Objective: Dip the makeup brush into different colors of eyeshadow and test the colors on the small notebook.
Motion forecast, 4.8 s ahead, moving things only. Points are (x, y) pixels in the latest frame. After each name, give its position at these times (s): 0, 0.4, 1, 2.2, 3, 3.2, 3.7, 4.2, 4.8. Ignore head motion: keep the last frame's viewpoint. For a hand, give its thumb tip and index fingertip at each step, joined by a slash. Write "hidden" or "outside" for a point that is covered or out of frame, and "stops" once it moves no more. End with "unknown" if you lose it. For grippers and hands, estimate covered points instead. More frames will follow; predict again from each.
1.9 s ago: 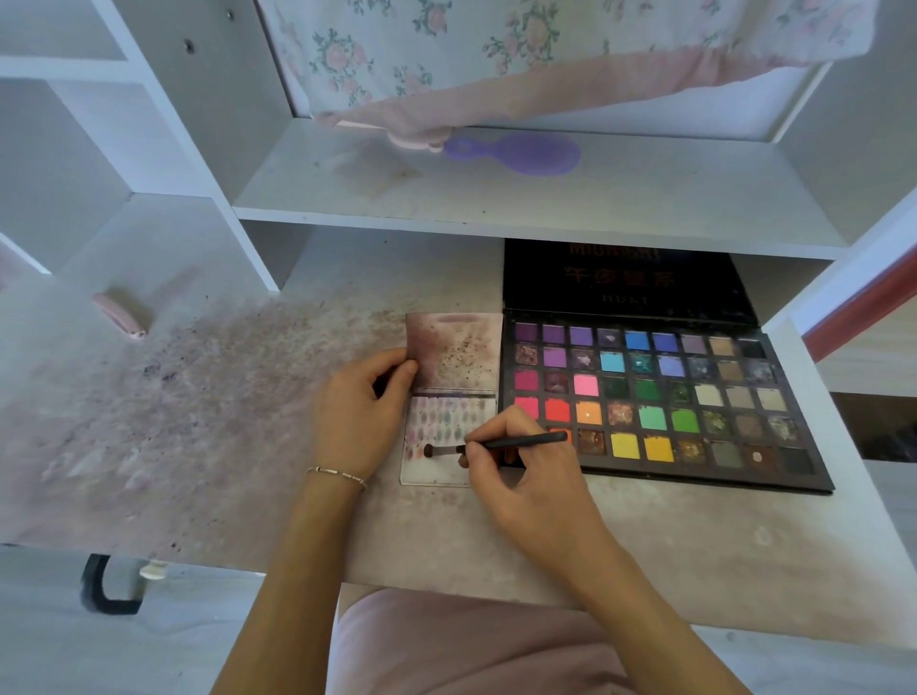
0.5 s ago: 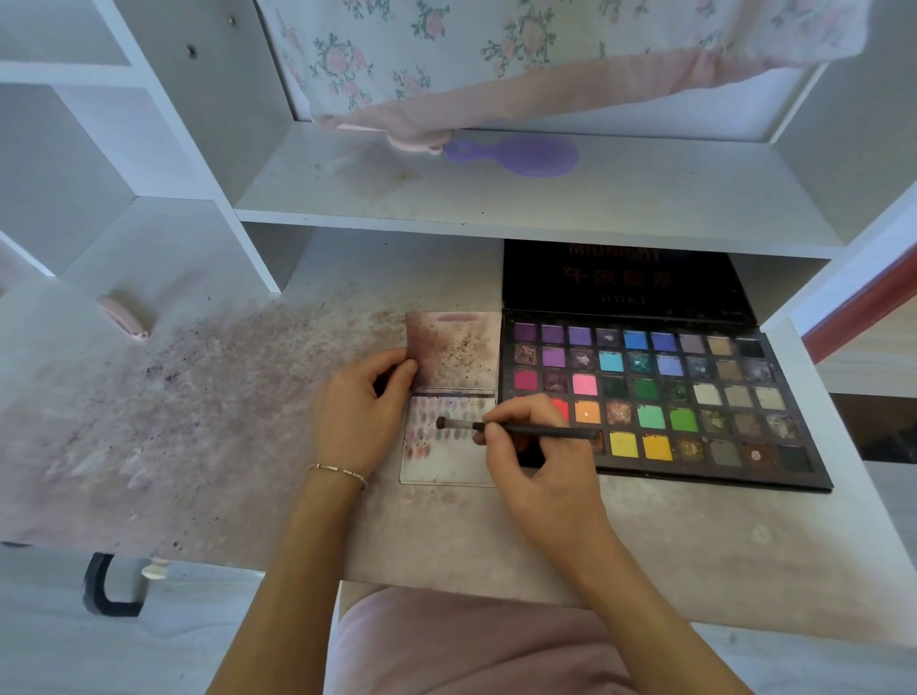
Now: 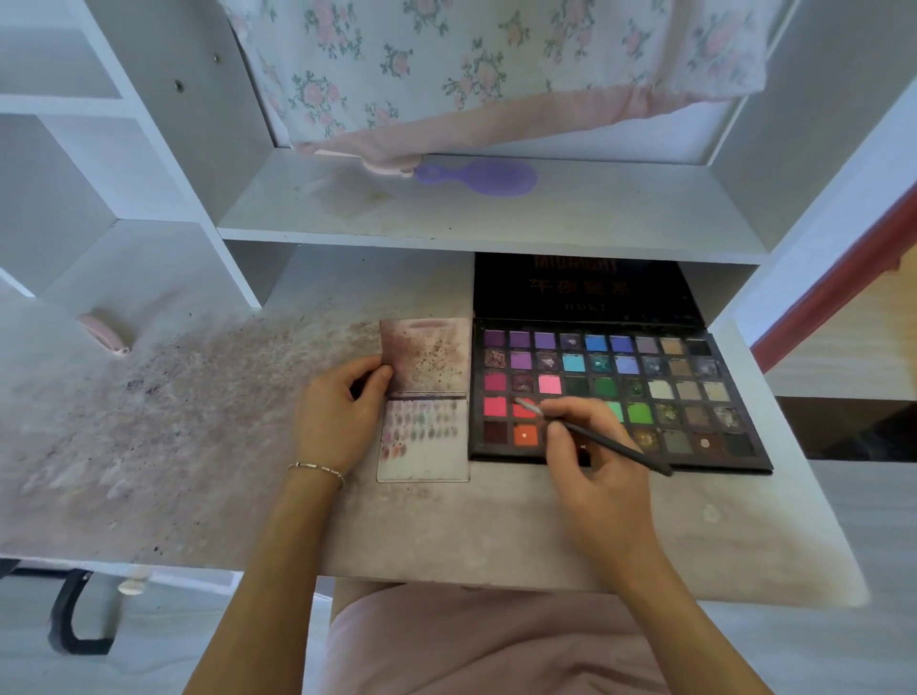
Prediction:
black makeup brush: (592, 436) (692, 421) (668, 421) (480, 432) (475, 433) (475, 436) (475, 435) (518, 419) (680, 450)
right hand: (544, 423)/(533, 411) (644, 415)/(632, 431) (624, 417)/(615, 434) (448, 435)/(449, 439) (444, 440)/(444, 444) (443, 444)/(442, 447) (444, 440)/(441, 442) (488, 410)/(465, 392) (627, 422)/(623, 405)

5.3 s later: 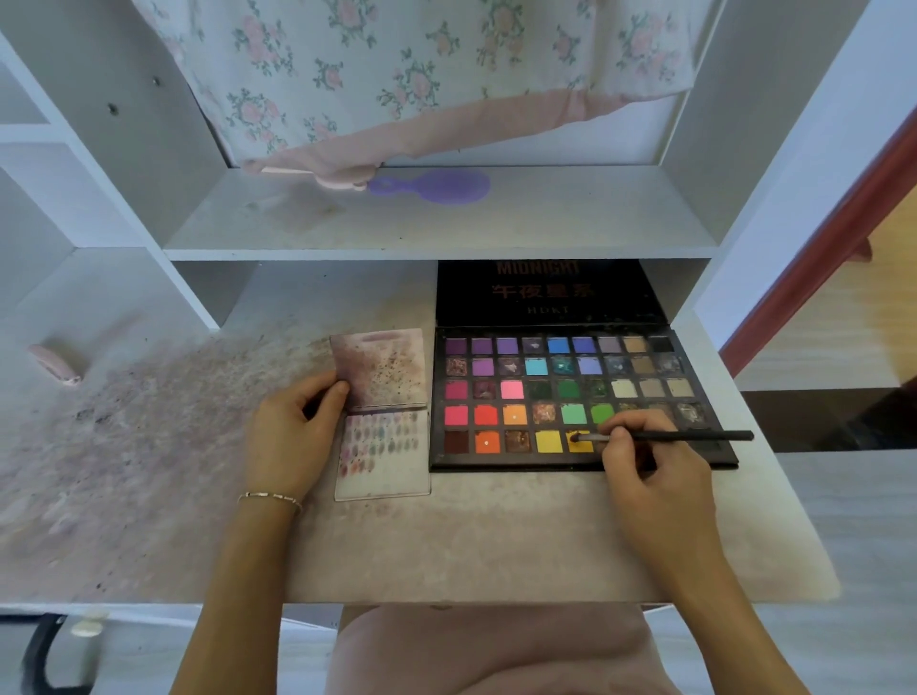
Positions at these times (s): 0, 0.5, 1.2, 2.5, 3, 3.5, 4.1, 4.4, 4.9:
black makeup brush: (662, 436) (658, 437) (609, 439) (438, 441) (438, 440) (437, 439) (438, 439) (452, 428) (609, 437)
right hand: (605, 430)/(597, 437) (602, 435)/(597, 445) (558, 436)/(546, 439) (406, 448)/(401, 452) (406, 448)/(400, 451) (407, 446)/(401, 447) (406, 445)/(401, 448) (419, 431)/(412, 433) (562, 423)/(544, 411)

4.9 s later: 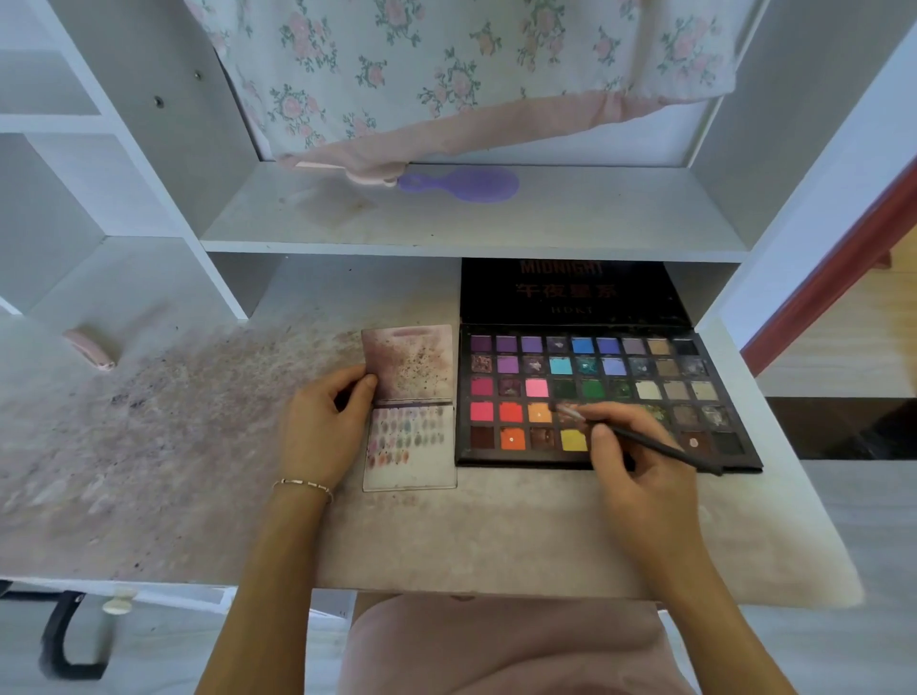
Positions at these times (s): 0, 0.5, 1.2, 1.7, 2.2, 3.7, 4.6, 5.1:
black makeup brush: (639, 438) (745, 443) (717, 442) (658, 442) (491, 431) (474, 437) (658, 448) (761, 452)
right hand: (590, 423)/(575, 411) (683, 434)/(680, 436) (662, 436)/(656, 440) (602, 436)/(597, 441) (449, 438)/(446, 440) (437, 444)/(426, 443) (597, 428)/(591, 421) (701, 439)/(686, 436)

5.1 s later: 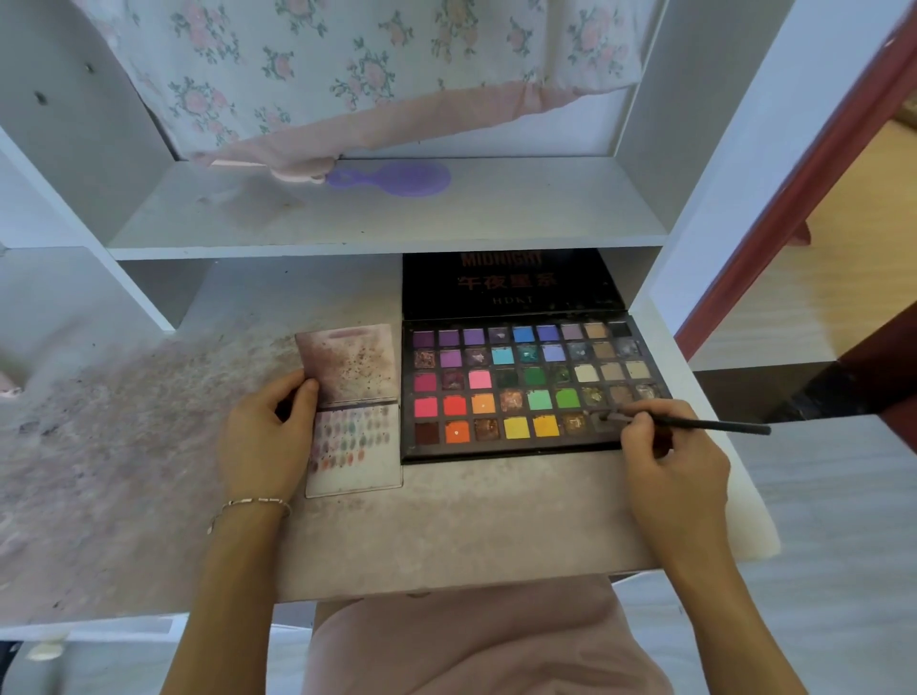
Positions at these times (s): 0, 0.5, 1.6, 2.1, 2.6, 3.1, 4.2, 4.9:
black makeup brush: (685, 423) (685, 426) (430, 429) (427, 431) (429, 433) (429, 434) (654, 448) (698, 433)
right hand: (633, 416)/(619, 414) (630, 419)/(618, 420) (396, 434)/(389, 439) (395, 440)/(386, 441) (395, 442)/(386, 442) (395, 440)/(390, 440) (609, 423)/(599, 408) (651, 419)/(640, 420)

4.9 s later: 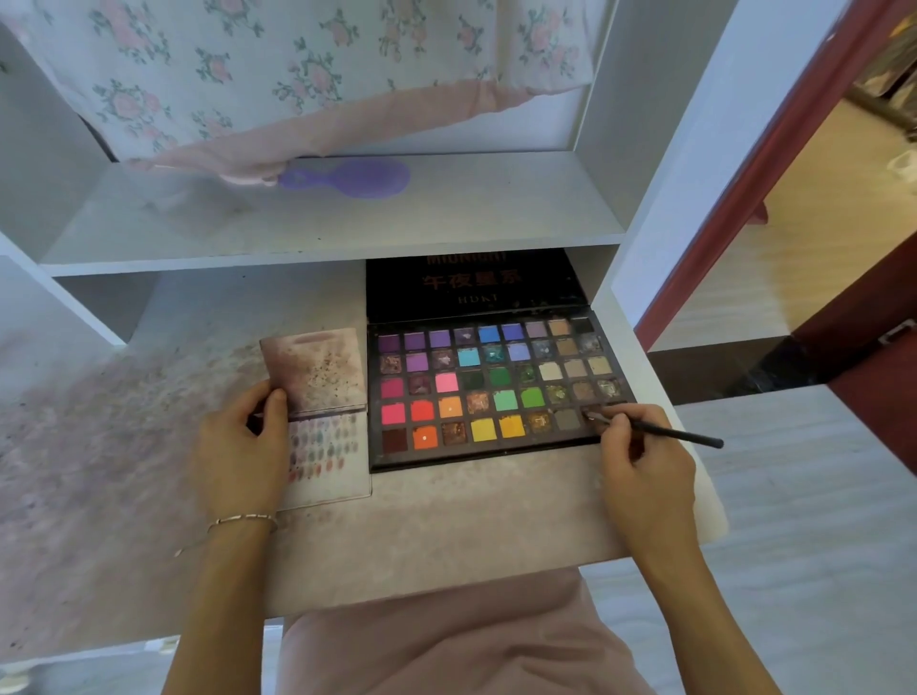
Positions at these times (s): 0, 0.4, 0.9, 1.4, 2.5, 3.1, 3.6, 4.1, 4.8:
black makeup brush: (653, 428) (656, 429) (590, 421) (411, 445) (406, 446) (543, 431) (663, 433) (676, 437) (593, 433)
right hand: (611, 415)/(600, 419) (612, 416)/(602, 418) (542, 410)/(533, 409) (372, 452)/(365, 451) (372, 452)/(362, 449) (495, 418)/(479, 411) (616, 413)/(614, 409) (636, 421)/(630, 418) (539, 427)/(542, 422)

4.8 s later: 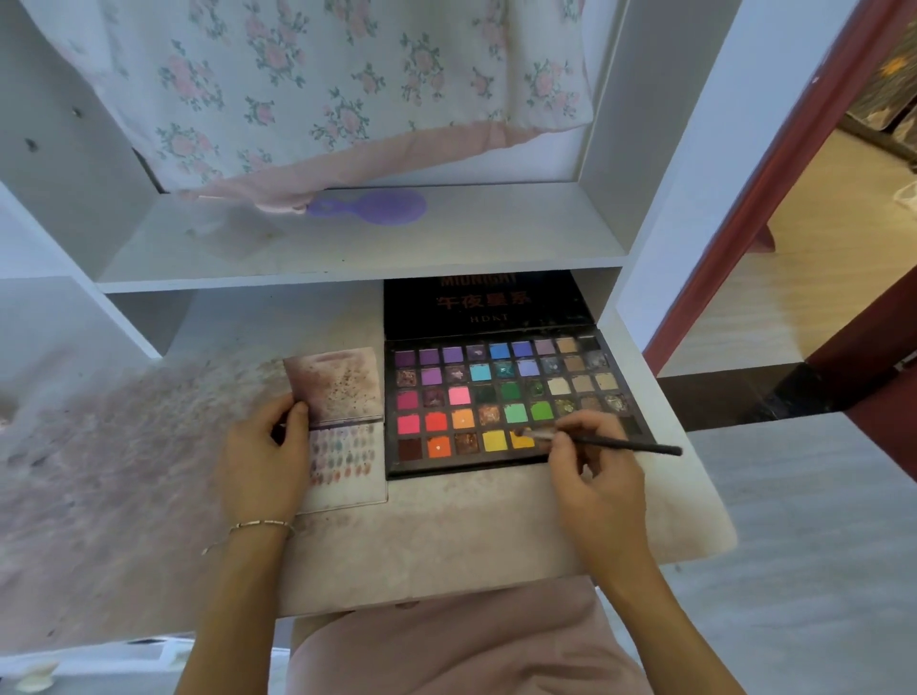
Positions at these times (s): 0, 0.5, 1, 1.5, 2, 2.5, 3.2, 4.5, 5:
black makeup brush: (599, 441) (438, 450) (432, 454) (431, 453) (501, 430) (488, 442) (488, 441) (380, 512) (377, 505)
small swatch notebook: (341, 426) (341, 428) (341, 428) (341, 428) (352, 437) (358, 451) stops
left hand: (297, 403)/(305, 394) (294, 404)/(312, 400) (293, 405)/(309, 395) (294, 403)/(308, 391) (304, 407)/(313, 391) (303, 417)/(317, 402) (307, 416)/(320, 404) stops
right hand: (547, 436)/(550, 430) (405, 454)/(396, 457) (399, 463)/(389, 465) (398, 461)/(388, 463) (459, 425)/(443, 421) (448, 444)/(437, 443) (448, 441)/(437, 440) (347, 525)/(349, 531) (344, 517)/(344, 520)

